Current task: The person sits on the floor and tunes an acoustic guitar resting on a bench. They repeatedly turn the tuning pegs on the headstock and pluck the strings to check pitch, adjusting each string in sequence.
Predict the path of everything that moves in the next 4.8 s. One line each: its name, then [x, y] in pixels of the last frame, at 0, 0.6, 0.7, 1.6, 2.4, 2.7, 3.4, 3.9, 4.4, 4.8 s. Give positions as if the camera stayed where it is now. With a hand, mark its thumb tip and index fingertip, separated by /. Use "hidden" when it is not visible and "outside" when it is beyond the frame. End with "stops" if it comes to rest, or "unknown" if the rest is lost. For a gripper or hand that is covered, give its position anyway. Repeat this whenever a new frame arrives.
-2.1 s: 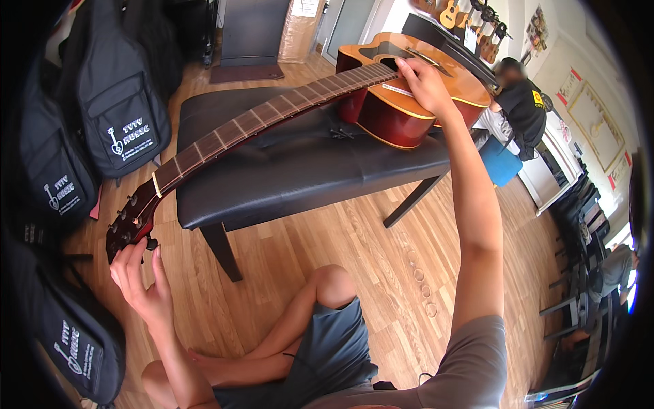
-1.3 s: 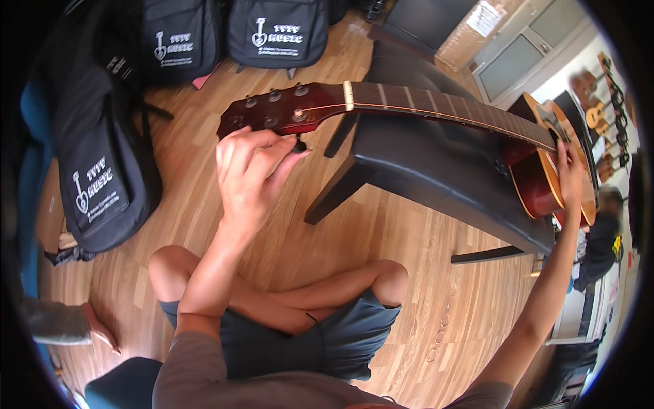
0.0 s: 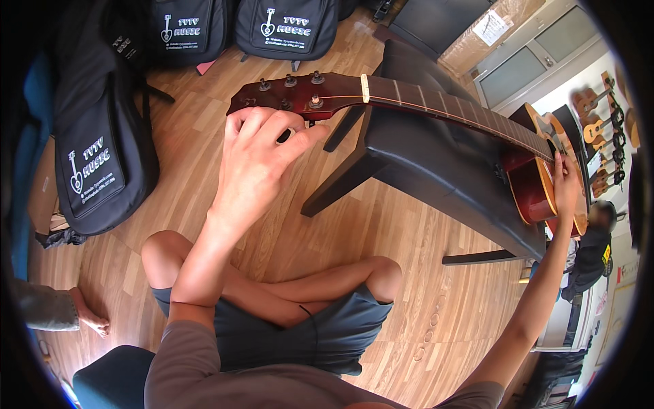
acoustic guitar: [533, 162] [542, 162] [544, 160] [534, 157] [526, 157] [524, 160] [517, 139] [515, 139] [528, 155] [535, 146]
left hand: [296, 144]/[318, 131] [286, 149]/[307, 124] [292, 140]/[306, 123] [300, 143]/[313, 125] [302, 145]/[312, 128] [307, 146]/[318, 128] [304, 154]/[320, 130] [306, 155]/[321, 130] [304, 149]/[319, 126] [301, 151]/[318, 128]
right hand: [558, 154]/[558, 158] [553, 154]/[554, 156] [550, 153]/[553, 155] [527, 141]/[530, 129] [534, 132]/[533, 127] [528, 124]/[528, 115] [343, 103]/[346, 96] [344, 104]/[349, 97] [359, 98]/[359, 84] [324, 98]/[350, 98]

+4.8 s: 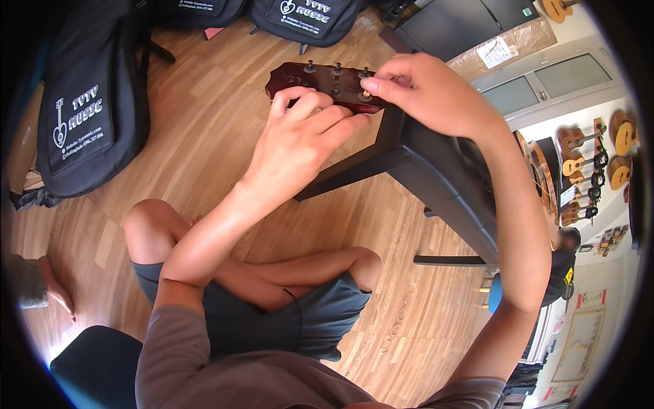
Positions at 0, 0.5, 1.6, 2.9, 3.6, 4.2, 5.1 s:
acoustic guitar: [536, 174] [483, 151] [538, 184] [530, 183] [533, 185] [529, 183] [535, 187]
black tuning peg: hidden hidden hidden [303, 104] [317, 110] [317, 119] [335, 117]
left hand: [335, 135]/[360, 117] [341, 138]/[362, 119] [335, 135]/[360, 118] [293, 112]/[311, 96] [303, 115]/[325, 99] [301, 121]/[327, 106] [330, 125]/[337, 110]
right hand: [369, 91]/[387, 96] [360, 92]/[398, 97] [471, 101]/[471, 97] [544, 184]/[541, 181] [544, 181]/[545, 179] [524, 171]/[522, 165] [526, 174]/[525, 165]

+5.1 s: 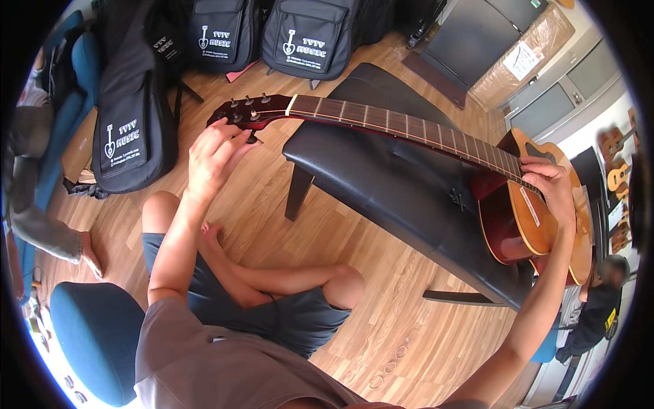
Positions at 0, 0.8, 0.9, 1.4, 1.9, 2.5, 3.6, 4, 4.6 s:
left hand: [254, 146]/[246, 134] [254, 137]/[242, 141] [256, 137]/[243, 142] [254, 139]/[244, 142] [253, 136]/[249, 140] [238, 133]/[240, 136] [231, 139]/[238, 125] [239, 140]/[238, 128] [257, 144]/[245, 132]

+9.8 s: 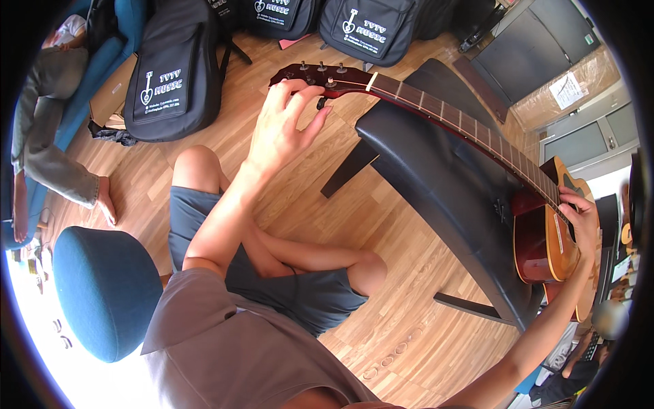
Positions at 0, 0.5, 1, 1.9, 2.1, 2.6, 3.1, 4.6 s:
black tuning peg: [322, 102] [321, 104] [322, 103] [322, 101] [320, 101] [309, 98] [308, 96] [322, 97]
left hand: [325, 108]/[320, 96] [319, 112]/[323, 97] [315, 109]/[323, 94] [324, 109]/[315, 97] [323, 109]/[313, 98] [308, 102]/[302, 90] [304, 96]/[296, 93] [321, 102]/[310, 102]

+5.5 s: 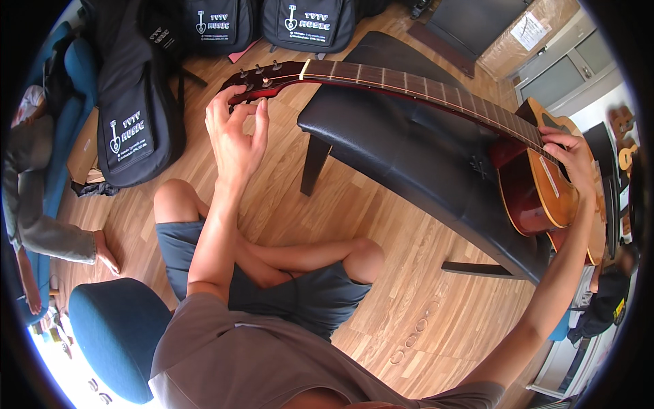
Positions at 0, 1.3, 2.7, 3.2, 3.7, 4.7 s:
black tuning peg: [262, 102] [265, 104] [254, 107] [248, 106] [251, 106] [268, 106]
left hand: [265, 105]/[256, 112] [265, 104]/[261, 109] [246, 101]/[253, 106] [239, 100]/[236, 86] [244, 102]/[243, 97] [265, 114]/[263, 98]

